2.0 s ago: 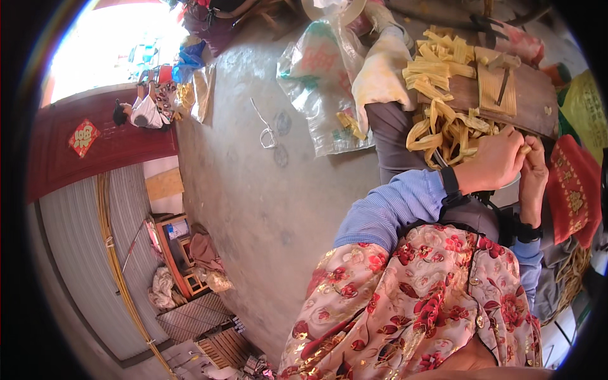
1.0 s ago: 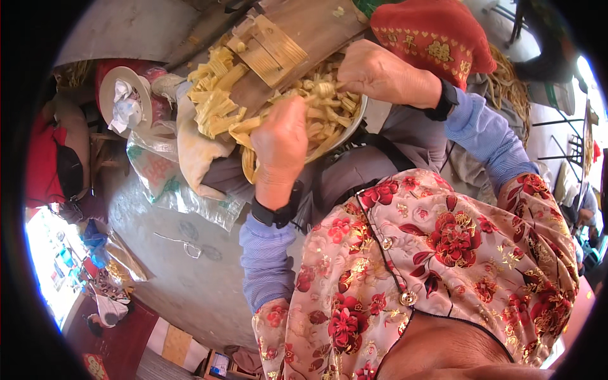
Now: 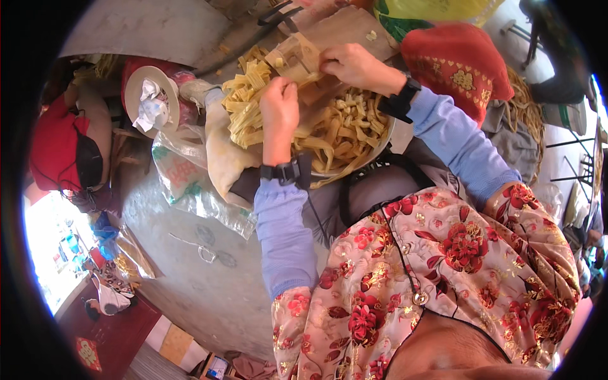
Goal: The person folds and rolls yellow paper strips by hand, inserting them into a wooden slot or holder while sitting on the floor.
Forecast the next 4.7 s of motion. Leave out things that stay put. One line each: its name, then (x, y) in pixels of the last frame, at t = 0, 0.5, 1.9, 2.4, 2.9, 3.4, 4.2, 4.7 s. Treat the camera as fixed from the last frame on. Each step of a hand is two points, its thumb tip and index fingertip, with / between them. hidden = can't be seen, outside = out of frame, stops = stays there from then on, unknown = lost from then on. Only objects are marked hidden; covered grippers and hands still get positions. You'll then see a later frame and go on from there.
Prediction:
long yellow strip: (306, 81) (328, 101) (356, 102) (350, 92) (350, 102) (353, 107) (356, 107) (345, 125)
left hand: (292, 81)/(293, 81) (325, 103)/(331, 105) (341, 111)/(347, 98) (350, 95)/(343, 91) (349, 113)/(350, 112) (352, 97)/(358, 104) (352, 121)/(355, 121) (338, 135)/(333, 129)
right hand: (325, 66)/(322, 62) (337, 95)/(331, 82) (350, 99)/(347, 116) (358, 99)/(351, 96) (355, 101)/(351, 99) (364, 103)/(363, 102) (366, 103)/(365, 97) (359, 126)/(359, 120)

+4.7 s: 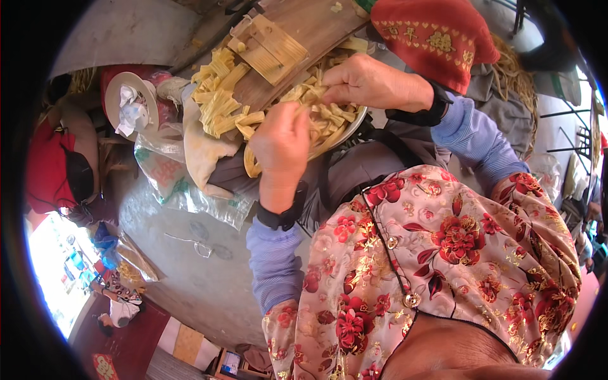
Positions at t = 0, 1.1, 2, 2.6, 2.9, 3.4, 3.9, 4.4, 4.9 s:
long yellow strip: (313, 101) (281, 68) (303, 90) (335, 69) (325, 71) (324, 88) (317, 74) (315, 90) (279, 65)
left hand: (306, 111)/(301, 106) (269, 77)/(272, 72) (301, 84)/(310, 84) (335, 79)/(339, 64) (333, 88)/(336, 86) (326, 100)/(321, 73) (316, 85)/(323, 88) (312, 104)/(309, 107) (264, 71)/(269, 67)
right hand: (328, 99)/(328, 93) (302, 53)/(297, 55) (306, 82)/(293, 70) (326, 77)/(319, 83) (332, 69)/(333, 66) (323, 86)/(314, 96) (323, 74)/(319, 71) (324, 94)/(308, 79) (297, 50)/(292, 51)

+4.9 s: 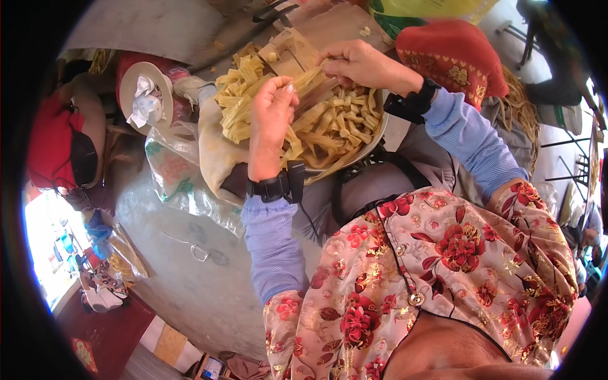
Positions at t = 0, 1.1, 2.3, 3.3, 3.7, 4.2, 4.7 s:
long yellow strip: (306, 82) (332, 114) (343, 107) (338, 99) (348, 116) (304, 78) (296, 76)
left hand: (291, 85)/(296, 82) (325, 114)/(333, 115) (337, 118)/(336, 101) (331, 116)/(331, 114) (331, 126)/(334, 129) (286, 86)/(291, 84) (279, 80)/(275, 81)
right hand: (326, 70)/(319, 69) (348, 96)/(346, 93) (338, 111)/(338, 124) (353, 76)/(344, 70) (372, 101)/(373, 101) (335, 59)/(336, 66) (343, 54)/(346, 50)

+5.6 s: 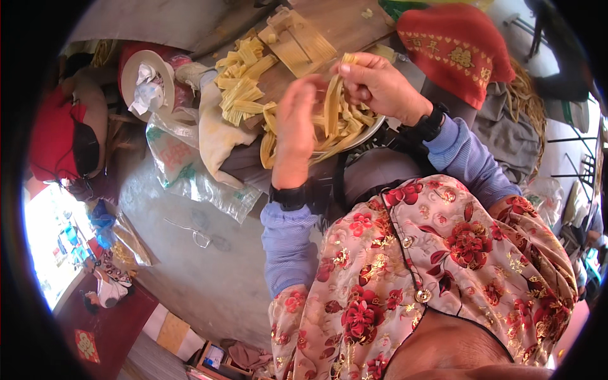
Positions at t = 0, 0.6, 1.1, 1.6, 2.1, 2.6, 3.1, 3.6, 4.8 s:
long yellow strip: (333, 95) (296, 97) (325, 105) (344, 83) (349, 97) (360, 92) (371, 89) (362, 82) hidden
left hand: (308, 85)/(318, 77) (301, 89)/(314, 77) (328, 119)/(326, 114) (337, 95)/(340, 92) (350, 104)/(344, 102) (357, 96)/(357, 91) (363, 89)/(366, 79) (358, 81)/(359, 73) (488, 240)/(490, 235)
right hand: (344, 67)/(332, 72) (335, 100)/(331, 95) (348, 120)/(335, 114) (349, 75)/(342, 77) (355, 94)/(350, 93) (367, 104)/(366, 93) (378, 84)/(368, 86) (366, 85)/(359, 82) (506, 284)/(549, 295)

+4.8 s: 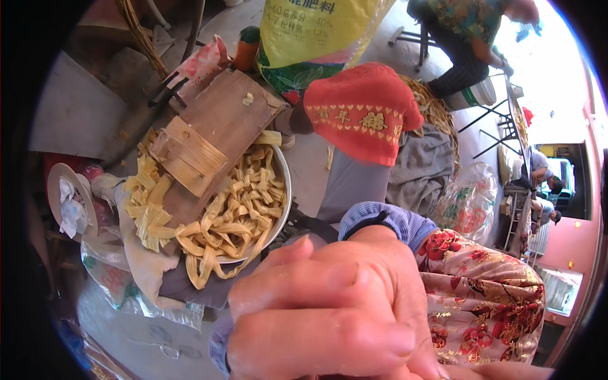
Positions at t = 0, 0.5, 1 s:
left hand: (408, 318)/(406, 319) (392, 334)/(385, 337) (410, 330)/(399, 332)
right hand: (422, 372)/outside outside (349, 378)/outside

